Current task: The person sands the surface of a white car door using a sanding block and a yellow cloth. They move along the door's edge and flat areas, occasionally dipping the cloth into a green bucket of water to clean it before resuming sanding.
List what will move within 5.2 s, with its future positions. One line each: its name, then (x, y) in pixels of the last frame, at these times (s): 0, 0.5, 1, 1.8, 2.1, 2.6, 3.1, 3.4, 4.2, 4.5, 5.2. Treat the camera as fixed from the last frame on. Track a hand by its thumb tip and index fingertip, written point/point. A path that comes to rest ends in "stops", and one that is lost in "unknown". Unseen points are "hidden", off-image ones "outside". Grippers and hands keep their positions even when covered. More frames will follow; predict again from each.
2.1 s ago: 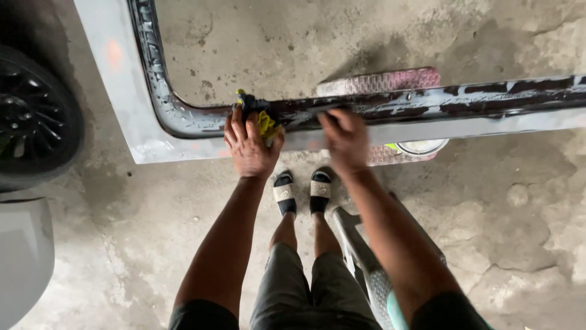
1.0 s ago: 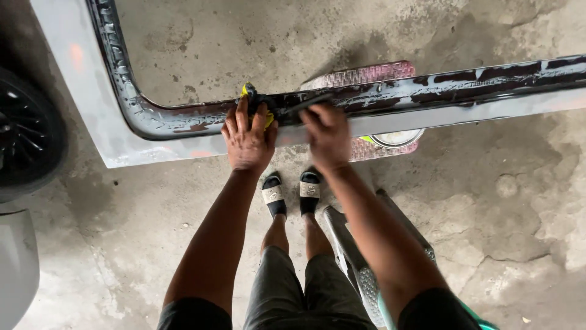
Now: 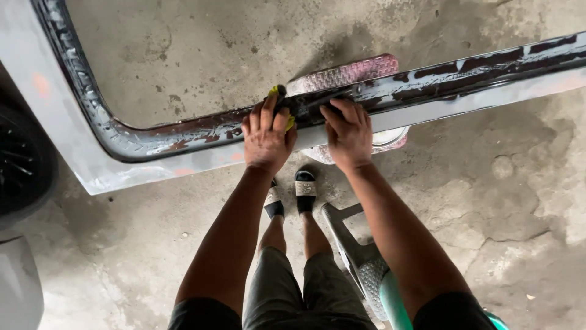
yellow and dark grey cloth: (280, 103) (301, 97) (318, 94) (294, 101) (242, 110) (194, 121) (162, 129) (139, 128) (143, 123) (96, 126) (72, 131)
dark grey sanding block: (330, 103) (347, 98) (359, 97) (370, 88) (423, 76) (338, 100) (212, 124) (290, 117) (176, 131) (204, 131) (206, 120)
left hand: (294, 130)/(287, 105) (312, 123)/(306, 98) (329, 124)/(325, 99) (301, 130)/(297, 106) (257, 131)/(244, 112) (211, 139)/(194, 118) (180, 143)/(162, 125) (157, 143)/(139, 130) (152, 143)/(140, 126) (118, 148)/(98, 130) (98, 151)/(72, 132)
right hand: (331, 120)/(326, 106) (352, 118)/(346, 105) (358, 116)/(355, 104) (367, 108)/(368, 90) (411, 94)/(412, 80) (335, 113)/(329, 107) (217, 147)/(201, 136) (288, 133)/(280, 120) (185, 147)/(168, 135) (211, 151)/(200, 141) (203, 141)/(195, 132)

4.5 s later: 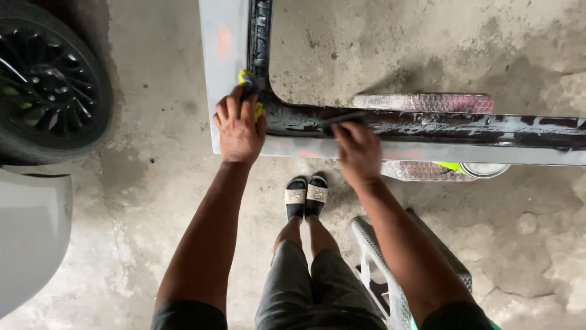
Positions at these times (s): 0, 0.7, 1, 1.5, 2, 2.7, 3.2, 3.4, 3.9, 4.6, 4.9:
yellow and dark grey cloth: (250, 90) (227, 89) (223, 82) (241, 73) (242, 70) (237, 85) stops
dark grey sanding block: (342, 120) (356, 111) (274, 104) (280, 109) (269, 94) (302, 116) (285, 118) (268, 110) (282, 116) (287, 122) (270, 119)
left hand: (259, 115)/(251, 94) (241, 113)/(229, 90) (238, 112)/(225, 87) (251, 99)/(242, 75) (252, 100)/(244, 75) (247, 115)/(238, 89) stops
right hand: (339, 140)/(336, 128) (343, 129)/(341, 119) (269, 112)/(267, 109) (279, 118)/(289, 101) (268, 97)/(276, 92) (295, 115)/(302, 111) (283, 123)/(289, 118) (272, 110)/(277, 109) (274, 127)/(287, 118) (279, 130)/(286, 123) (266, 125)/(276, 117)

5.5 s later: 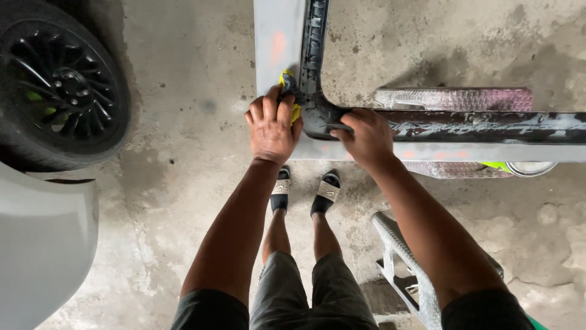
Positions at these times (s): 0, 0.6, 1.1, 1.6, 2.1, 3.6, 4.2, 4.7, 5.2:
dark grey sanding block: (338, 126) (310, 120) (321, 121) (327, 126) (344, 129) (330, 110) (337, 111) (335, 113) (342, 112)
right hand: (333, 131)/(341, 125) (306, 129)/(322, 123) (314, 128)/(327, 120) (318, 132)/(332, 125) (332, 133)/(347, 128) (327, 112)/(334, 112) (331, 111)/(342, 114) (334, 113)/(343, 115) (336, 114)/(349, 113)

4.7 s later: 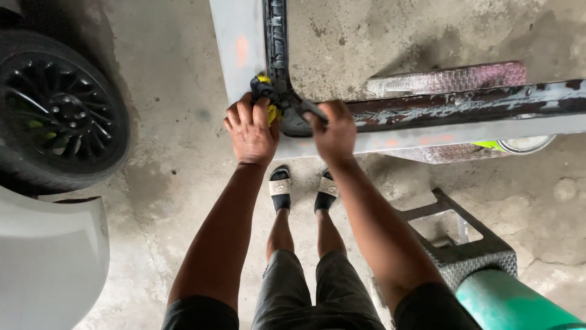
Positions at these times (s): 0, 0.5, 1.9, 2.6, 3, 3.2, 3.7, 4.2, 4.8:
yellow and dark grey cloth: (264, 93) (265, 93) (264, 92) (265, 92) (265, 90) (264, 93) (264, 93) (263, 92) (357, 114)
dark grey sanding block: (313, 110) (321, 108) (384, 104) (302, 107) (375, 109) (323, 121) (324, 122) (322, 124) (441, 106)
left hand: (273, 120)/(265, 97) (273, 122)/(265, 98) (275, 119)/(266, 97) (276, 119)/(266, 97) (276, 120)/(266, 97) (275, 120)/(266, 96) (275, 120)/(265, 96) (275, 119)/(264, 97) (366, 136)/(360, 121)
right hand: (312, 110)/(321, 111) (315, 110)/(327, 109) (376, 103)/(385, 102) (303, 108)/(312, 110) (365, 105)/(371, 105) (320, 122)/(329, 119) (320, 124)/(328, 121) (325, 129)/(327, 125) (437, 110)/(449, 104)

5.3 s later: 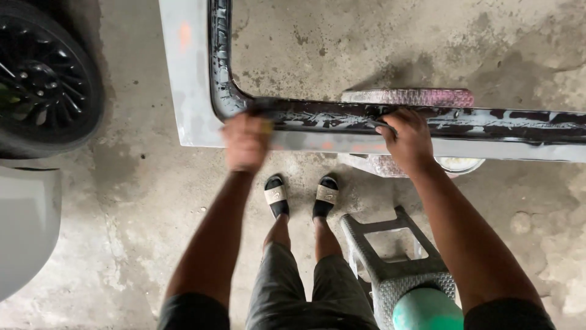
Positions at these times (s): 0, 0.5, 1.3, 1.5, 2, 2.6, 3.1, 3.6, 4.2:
yellow and dark grey cloth: (261, 112) (230, 103) (232, 106) (231, 106) (232, 107) (232, 108) (232, 107) (392, 121) (235, 110)
dark grey sanding block: (383, 124) (286, 119) (328, 122) (275, 116) (274, 112) (277, 118) (266, 120) (431, 126) (284, 121)
left hand: (266, 136)/(264, 122) (240, 129)/(229, 111) (242, 129)/(229, 111) (241, 129)/(227, 111) (240, 130)/(228, 113) (243, 130)/(230, 113) (242, 130)/(230, 112) (381, 147)/(396, 134) (249, 134)/(234, 114)
right hand: (380, 130)/(385, 122) (285, 121)/(289, 120) (326, 123)/(330, 122) (275, 118)/(280, 117) (276, 113)/(280, 111) (276, 123)/(280, 117) (272, 121)/(273, 118) (420, 125)/(431, 123) (282, 124)/(290, 121)

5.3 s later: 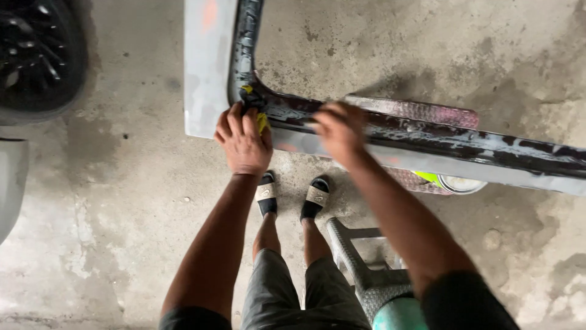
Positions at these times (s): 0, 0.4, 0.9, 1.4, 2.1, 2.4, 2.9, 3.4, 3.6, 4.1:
yellow and dark grey cloth: (253, 103) (248, 106) (388, 124) (275, 105) (276, 104) (276, 105) (276, 106) (334, 118) (383, 120) (388, 121)
dark grey sanding block: (314, 120) (394, 126) (445, 128) (382, 132) (386, 130) (336, 124) (440, 135) (466, 141) (430, 133) (467, 139)
left hand: (264, 130)/(251, 107) (266, 127)/(252, 108) (361, 139)/(379, 123) (286, 130)/(276, 107) (286, 131)/(277, 107) (287, 132)/(277, 108) (287, 132)/(279, 106) (333, 143)/(335, 118) (383, 147)/(384, 119) (385, 148)/(390, 121)
right hand: (316, 118)/(317, 122) (384, 128)/(401, 131) (439, 126)/(449, 129) (383, 135)/(390, 128) (386, 152)/(382, 140) (320, 157)/(325, 137) (399, 147)/(429, 136) (425, 153)/(448, 135) (396, 152)/(420, 133) (433, 161)/(454, 142)

